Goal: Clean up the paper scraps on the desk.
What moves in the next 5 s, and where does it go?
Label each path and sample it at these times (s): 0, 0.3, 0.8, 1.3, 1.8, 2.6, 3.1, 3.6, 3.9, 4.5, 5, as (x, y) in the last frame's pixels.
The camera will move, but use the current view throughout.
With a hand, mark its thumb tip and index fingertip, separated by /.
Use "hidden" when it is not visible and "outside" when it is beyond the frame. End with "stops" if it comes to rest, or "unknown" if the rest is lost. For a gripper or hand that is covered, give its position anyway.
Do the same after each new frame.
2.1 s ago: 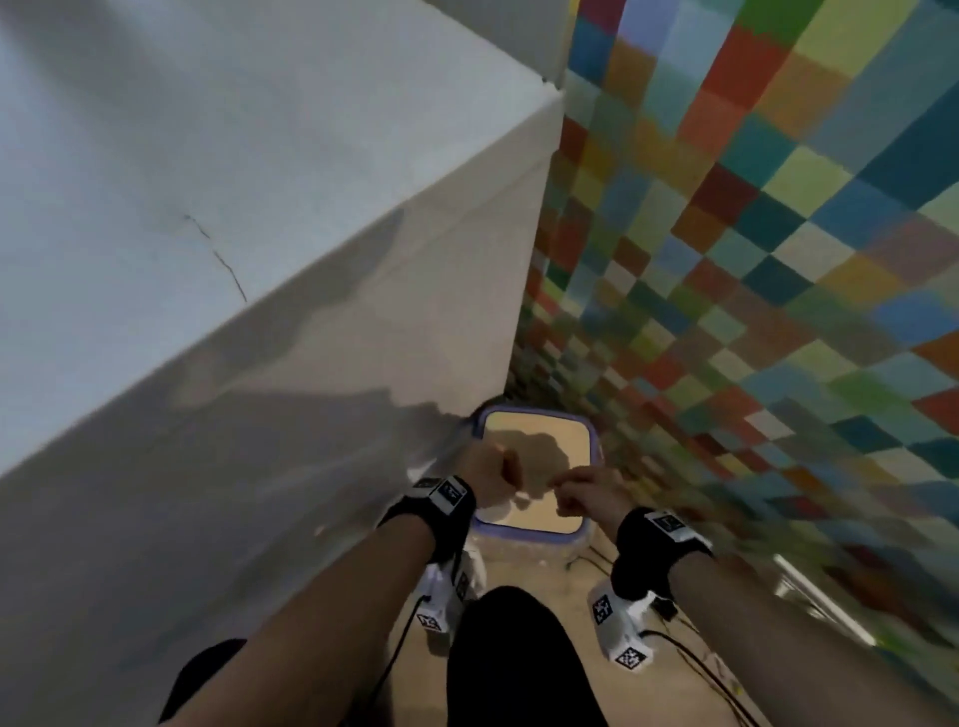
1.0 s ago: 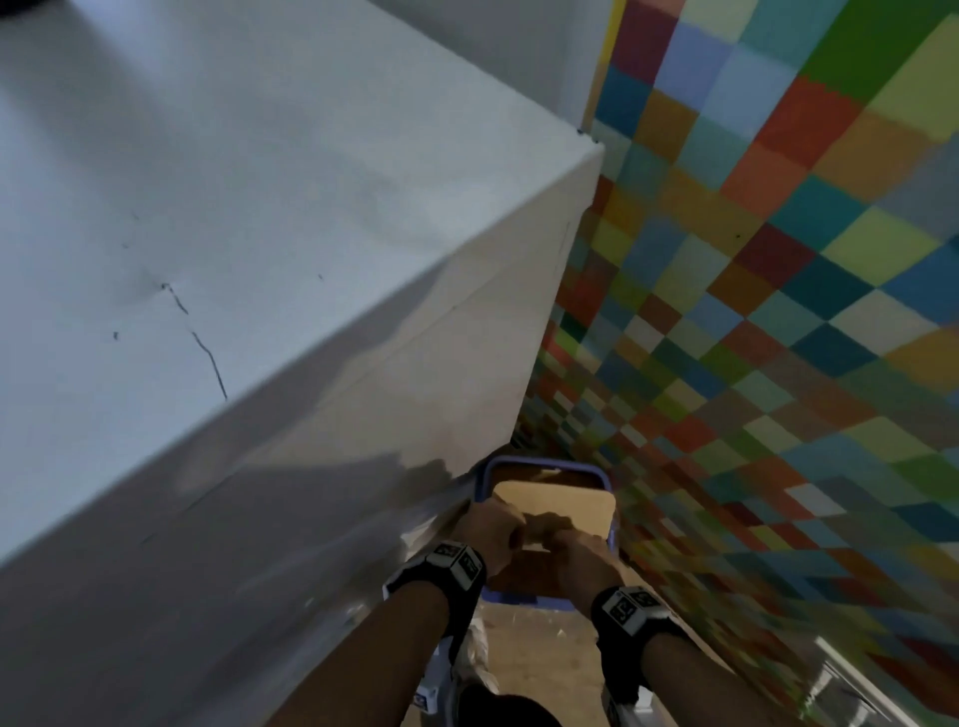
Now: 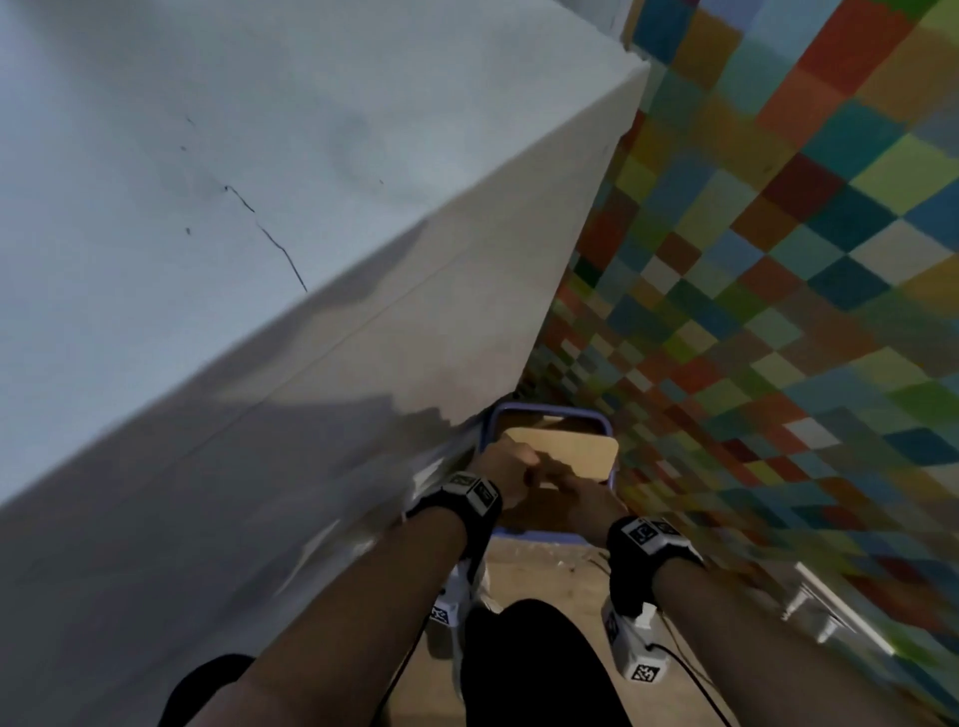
tan swing lid of trash bin: (562, 456) (560, 454) (533, 486) stops
left hand: (523, 475)/(533, 472) (519, 484)/(539, 471) (550, 454)/(536, 466) unknown
right hand: (565, 504)/(543, 480) (570, 497)/(548, 477) (583, 457)/(554, 447) unknown

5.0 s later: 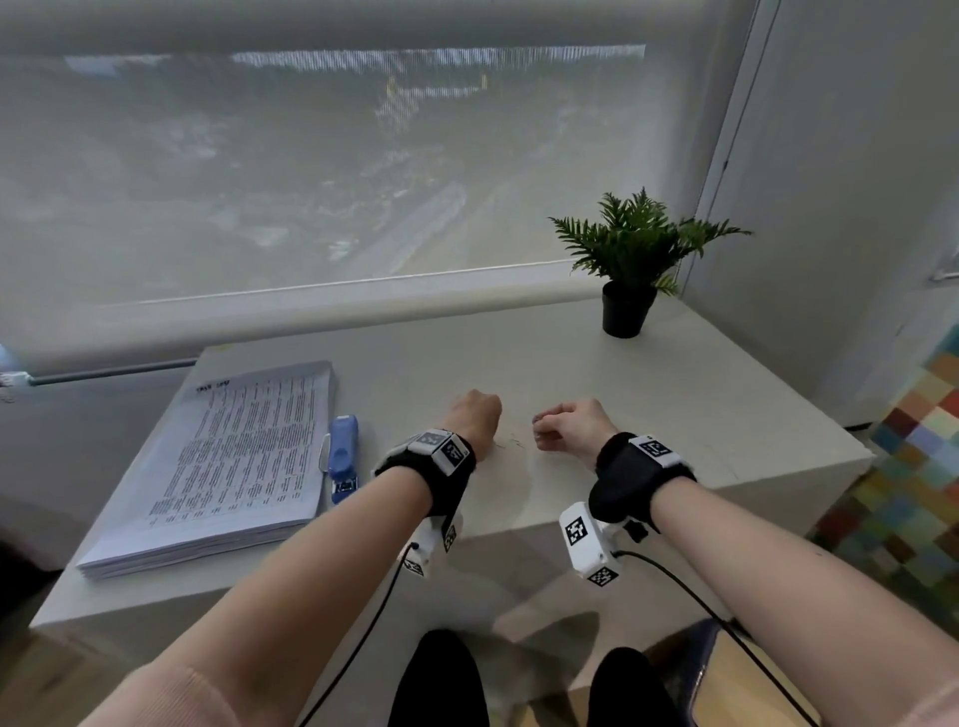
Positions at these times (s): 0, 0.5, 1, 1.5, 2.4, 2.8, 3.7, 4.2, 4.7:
tan swing lid of trash bin: (749, 684) (749, 684) (749, 684) (749, 684) (749, 684) (795, 649) (781, 670) (791, 667) (746, 681)
left hand: (475, 423)/(489, 421) (496, 434)/(503, 433) (483, 431)/(491, 437) (510, 386)/(516, 390) (772, 657)/(774, 656) (748, 674)/(741, 687) (746, 692)/(734, 695) (761, 653)/(753, 658) (850, 498)/(837, 495)
right hand: (535, 430)/(536, 426) (542, 429)/(544, 422) (545, 435)/(549, 428) (616, 410)/(621, 406) (819, 687)/(812, 684) (770, 711)/(767, 701) (769, 712)/(747, 704) (776, 695)/(765, 679) (866, 480)/(854, 464)

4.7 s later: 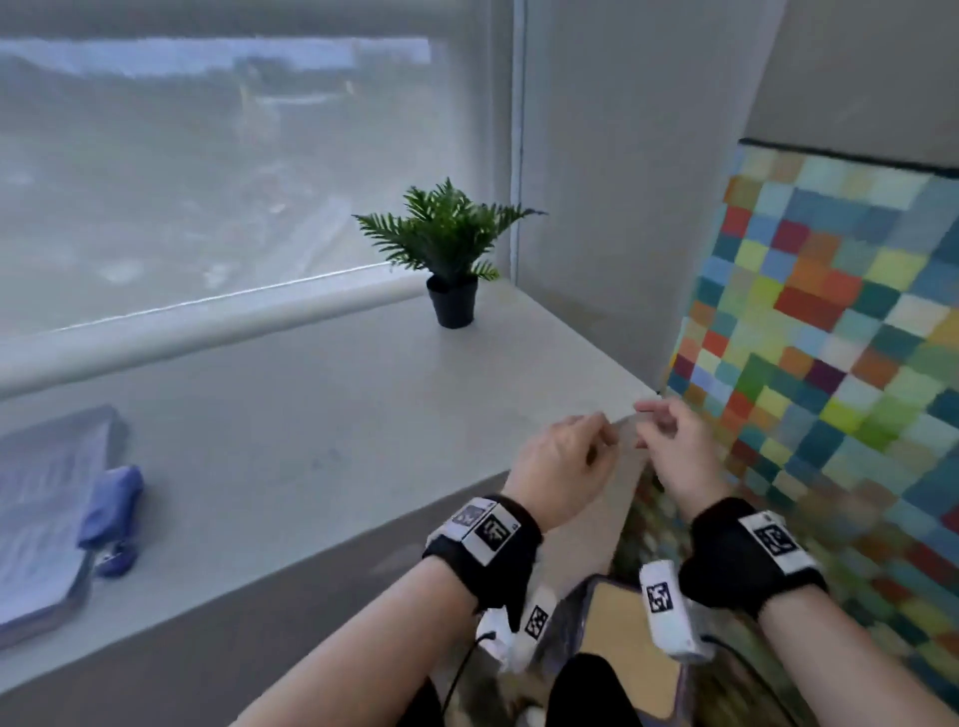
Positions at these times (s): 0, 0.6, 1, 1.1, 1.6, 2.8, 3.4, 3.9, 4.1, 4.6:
left hand: (617, 446)/(612, 445) (241, 497)/(259, 486) (281, 494)/(301, 480) (262, 485)/(285, 467) (229, 477)/(258, 464) (309, 458)/(317, 449) (303, 455)/(313, 454) (301, 445)/(305, 443) (296, 447)/(300, 441) (307, 465)/(317, 462)
right hand: (642, 425)/(629, 413) (345, 466)/(344, 459) (328, 459)/(336, 439) (315, 470)/(318, 451) (309, 463)/(312, 457) (329, 454)/(323, 455) (326, 455)/(328, 454) (348, 433)/(340, 442) (346, 444)/(333, 453) (327, 469)/(346, 456)

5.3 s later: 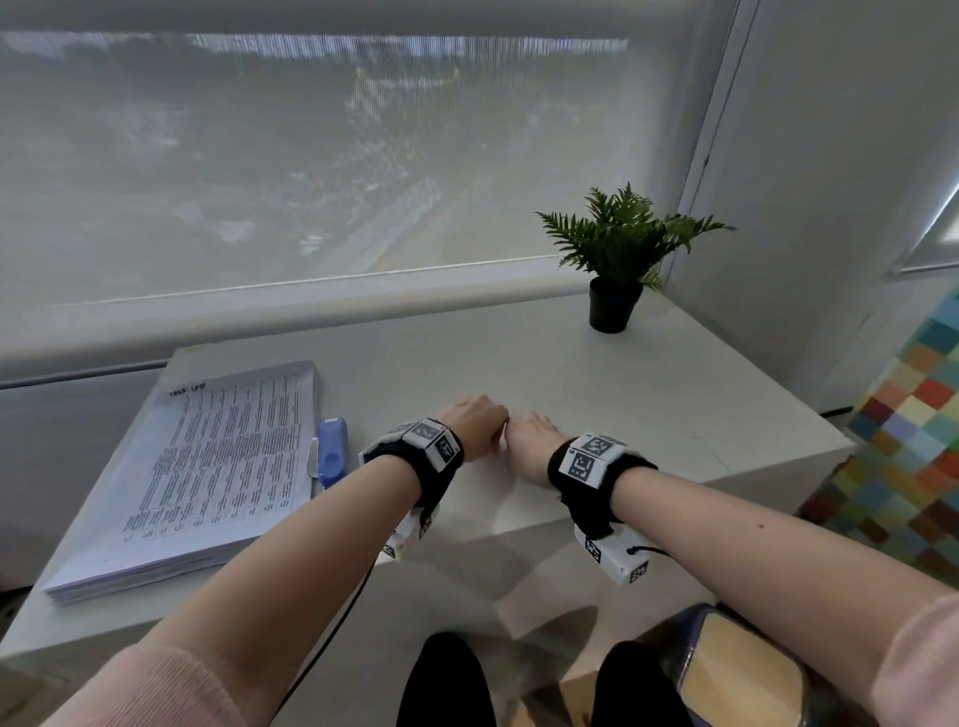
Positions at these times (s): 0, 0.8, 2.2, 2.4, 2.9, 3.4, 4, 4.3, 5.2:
left hand: (496, 433)/(492, 431) (482, 421)/(479, 419) (502, 447)/(502, 442) (489, 445)/(489, 440) (479, 428)/(481, 427) (488, 437)/(489, 435) (492, 429)/(486, 439) (499, 423)/(499, 439) (778, 644)/(766, 644)
right hand: (514, 445)/(510, 437) (512, 440)/(504, 432) (522, 444)/(517, 431) (542, 420)/(535, 424) (519, 428)/(513, 431) (510, 432)/(507, 426) (554, 422)/(559, 430) (588, 416)/(591, 425) (815, 677)/(823, 691)

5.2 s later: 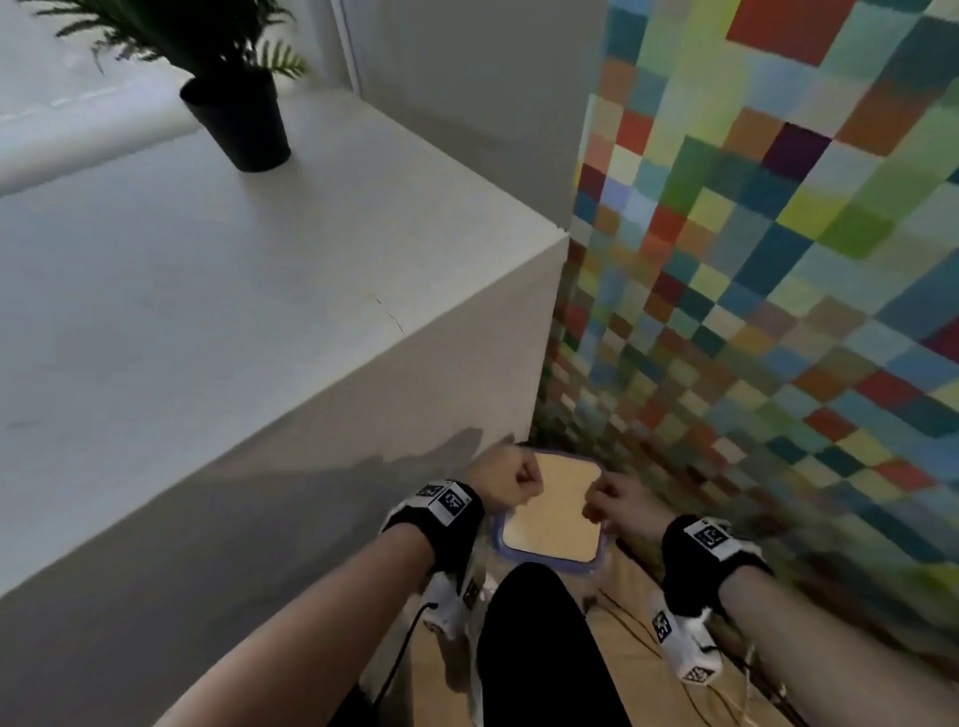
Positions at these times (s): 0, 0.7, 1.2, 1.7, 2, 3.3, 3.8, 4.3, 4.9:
tan swing lid of trash bin: (553, 508) (559, 488) (560, 486) (535, 498) stops
left hand: (545, 486)/(537, 488) (533, 508)/(540, 513) (540, 496)/(538, 491) (554, 429)/(567, 394) (154, 331)/(174, 328) outside outside outside outside
right hand: (588, 494)/(593, 507) (551, 516)/(538, 505) (545, 518)/(538, 516) (565, 376)/(559, 382) (227, 315)/(213, 314) outside outside outside outside

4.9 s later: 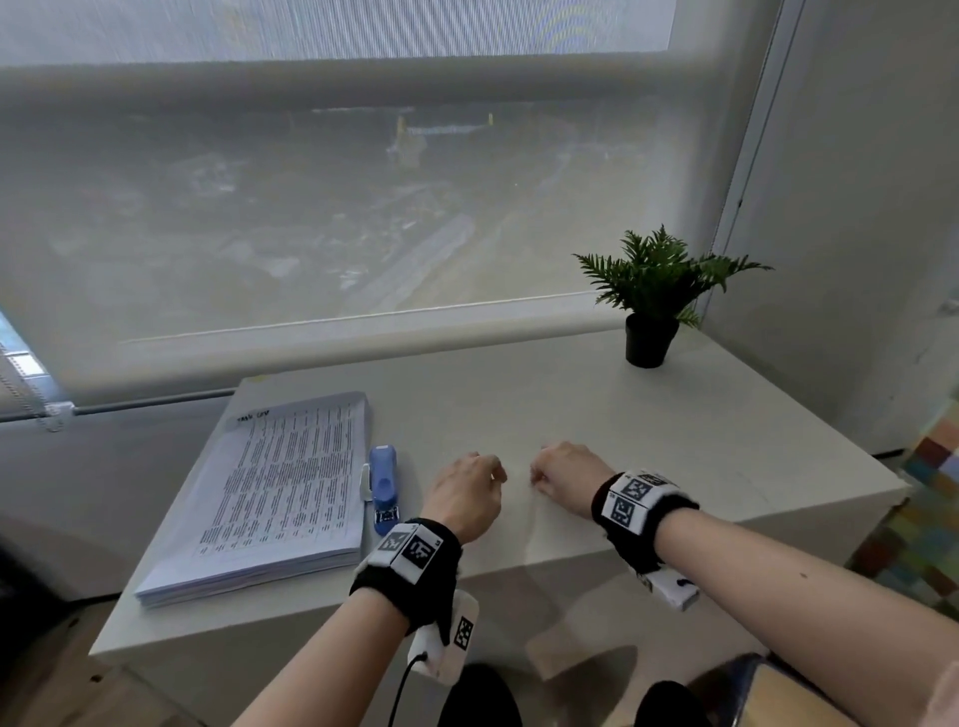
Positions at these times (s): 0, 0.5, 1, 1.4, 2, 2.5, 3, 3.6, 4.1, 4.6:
tan swing lid of trash bin: (787, 701) (787, 701) (787, 701) (787, 701) (787, 701) (787, 701) (787, 701) (787, 701) outside (809, 725)
left hand: (494, 471)/(504, 468) (478, 479)/(491, 477) (522, 488)/(528, 470) (554, 505)/(544, 512) (557, 603)/(557, 600) (583, 522)/(579, 524) (847, 577)/(829, 582) (810, 720)/outside outside outside
right hand: (536, 476)/(533, 474) (546, 467)/(530, 461) (571, 460)/(575, 467) (592, 461)/(600, 466) (637, 489)/(644, 498) (674, 490)/(682, 497) (868, 561)/(878, 574) outside outside outside

